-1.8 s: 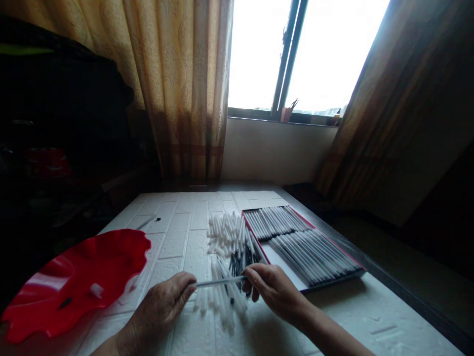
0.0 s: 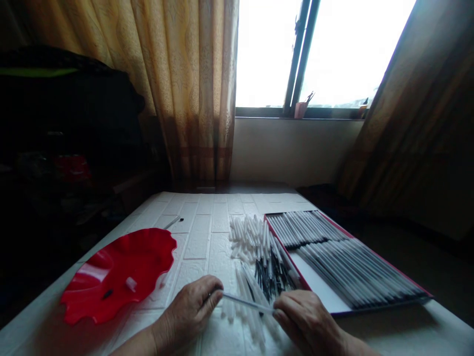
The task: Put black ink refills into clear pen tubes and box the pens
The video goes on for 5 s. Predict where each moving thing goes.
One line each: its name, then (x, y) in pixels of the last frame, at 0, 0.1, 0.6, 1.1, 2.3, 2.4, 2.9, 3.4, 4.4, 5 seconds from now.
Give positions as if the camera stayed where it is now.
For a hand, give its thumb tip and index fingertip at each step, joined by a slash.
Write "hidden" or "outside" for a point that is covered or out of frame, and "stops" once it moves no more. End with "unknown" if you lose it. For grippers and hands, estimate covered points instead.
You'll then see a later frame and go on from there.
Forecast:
clear pen tube: (246, 303) (238, 299) (237, 303) (232, 301) (224, 297) (224, 297) (225, 298) (225, 298) (224, 295) (218, 283)
black ink refill: hidden hidden hidden hidden hidden hidden hidden hidden (234, 295) (267, 265)
left hand: (219, 292)/(220, 302) (213, 294)/(212, 304) (210, 300)/(211, 308) (206, 297)/(208, 304) (199, 296)/(201, 300) (200, 296)/(202, 300) (201, 298)/(202, 299) (201, 296)/(200, 304) (200, 294)/(199, 305) (198, 292)/(199, 298)
right hand: (276, 309)/(281, 325) (267, 300)/(273, 318) (268, 299)/(271, 318) (263, 296)/(269, 316) (250, 300)/(253, 307) (251, 299)/(253, 305) (252, 300)/(254, 305) (253, 299)/(254, 303) (254, 297)/(250, 300) (295, 255)/(296, 255)

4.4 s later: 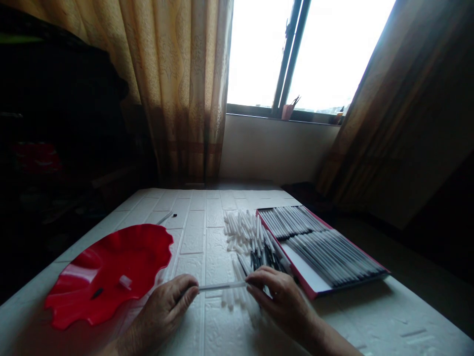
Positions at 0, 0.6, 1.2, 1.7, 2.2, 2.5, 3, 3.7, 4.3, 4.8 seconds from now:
clear pen tube: (221, 287) (214, 277) (212, 276) (213, 279) (212, 289) (217, 297) (223, 302) (256, 270) (252, 273) hidden
black ink refill: (231, 286) (262, 256) (265, 260) (261, 267) hidden hidden hidden hidden hidden hidden
left hand: (198, 289)/(195, 300) (195, 287)/(195, 293) (196, 284)/(195, 288) (195, 287)/(194, 289) (195, 290)/(195, 288) (198, 298)/(197, 294) (196, 302)/(204, 294) (198, 302)/(194, 314) (208, 306)/(219, 294) (210, 312)/(221, 306)
right hand: (250, 286)/(246, 289) (288, 245)/(288, 245) (280, 264)/(274, 262) (273, 291)/(266, 289) (266, 283)/(267, 288) (246, 306)/(239, 283) (251, 306)/(251, 313) (265, 284)/(271, 295) (262, 279)/(255, 269) (253, 287)/(251, 276)

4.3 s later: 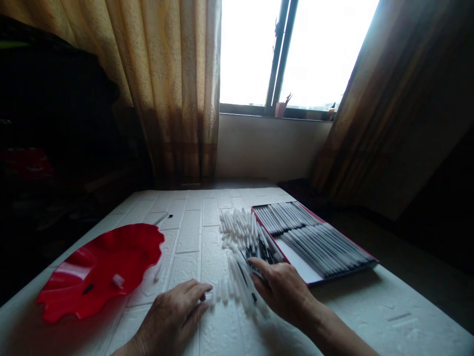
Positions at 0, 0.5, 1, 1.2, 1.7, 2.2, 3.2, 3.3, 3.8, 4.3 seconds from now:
clear pen tube: hidden hidden hidden hidden hidden hidden (292, 244) (293, 242) (209, 296) (221, 284)
left hand: (203, 302)/(213, 290) (204, 307)/(216, 302) (205, 304)/(211, 309) (203, 304)/(210, 307) (203, 307)/(209, 310) (203, 306)/(209, 311) (204, 312)/(214, 313) (203, 308)/(210, 314) (193, 304)/(201, 283) (196, 295)/(199, 291)
right hand: (255, 274)/(249, 265) (246, 282)/(245, 272) (277, 247)/(275, 247) (298, 245)/(296, 248) (306, 254)/(307, 258) (308, 257)/(307, 259) (301, 248)/(302, 253) (298, 242)/(297, 245) (230, 291)/(226, 297) (244, 260)/(245, 276)

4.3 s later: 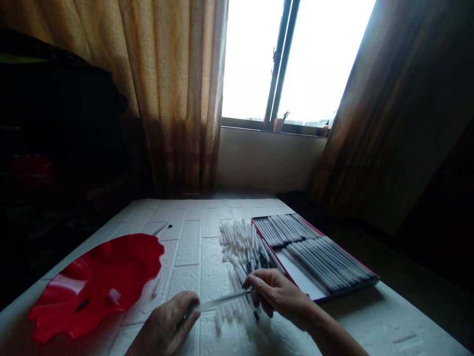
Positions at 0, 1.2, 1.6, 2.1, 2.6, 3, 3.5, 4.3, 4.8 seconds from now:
clear pen tube: (222, 300) (212, 288) (219, 299) (220, 304) (224, 320) (227, 325) (246, 274) (242, 286) hidden
black ink refill: (243, 293) (261, 267) hidden hidden hidden hidden hidden hidden hidden
left hand: (196, 312)/(200, 307) (194, 306)/(195, 307) (196, 313)/(198, 310) (197, 316)/(202, 311) (199, 328)/(194, 341) (208, 330)/(186, 355) unknown
right hand: (246, 274)/(247, 291) (267, 274)/(267, 280) (250, 274)/(253, 293) (240, 292)/(245, 308) (244, 317)/(254, 339) (250, 320)/(262, 341) (266, 281)/(269, 294) (241, 298)/(250, 303) (309, 261)/(307, 264)

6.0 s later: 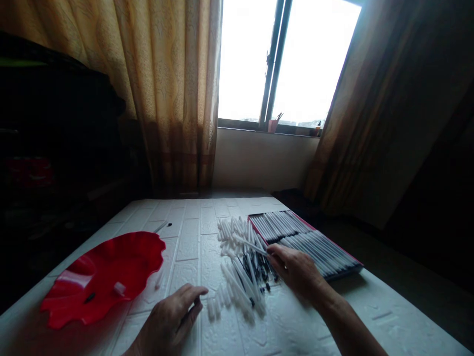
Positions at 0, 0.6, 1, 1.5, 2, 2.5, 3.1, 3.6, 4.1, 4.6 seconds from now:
clear pen with black refill: (253, 247) (221, 292) (221, 292) (220, 293) (220, 295) stops
left hand: (198, 305)/(207, 294) (200, 306)/(202, 297) (199, 306)/(201, 298) (201, 307)/(202, 310) (201, 308)/(201, 313) (201, 307)/(200, 317) (199, 308)/(200, 316) (199, 307)/(200, 317) (199, 309)/(200, 317) (199, 308)/(197, 321)
right hand: (270, 256)/(268, 258) (243, 289)/(240, 287) (242, 284)/(242, 293) (244, 285)/(240, 288) (244, 287)/(238, 287) (245, 289)/(241, 293) (246, 290)/(241, 292) (248, 291)/(243, 293) (247, 291)/(245, 296) (245, 288)/(242, 291)

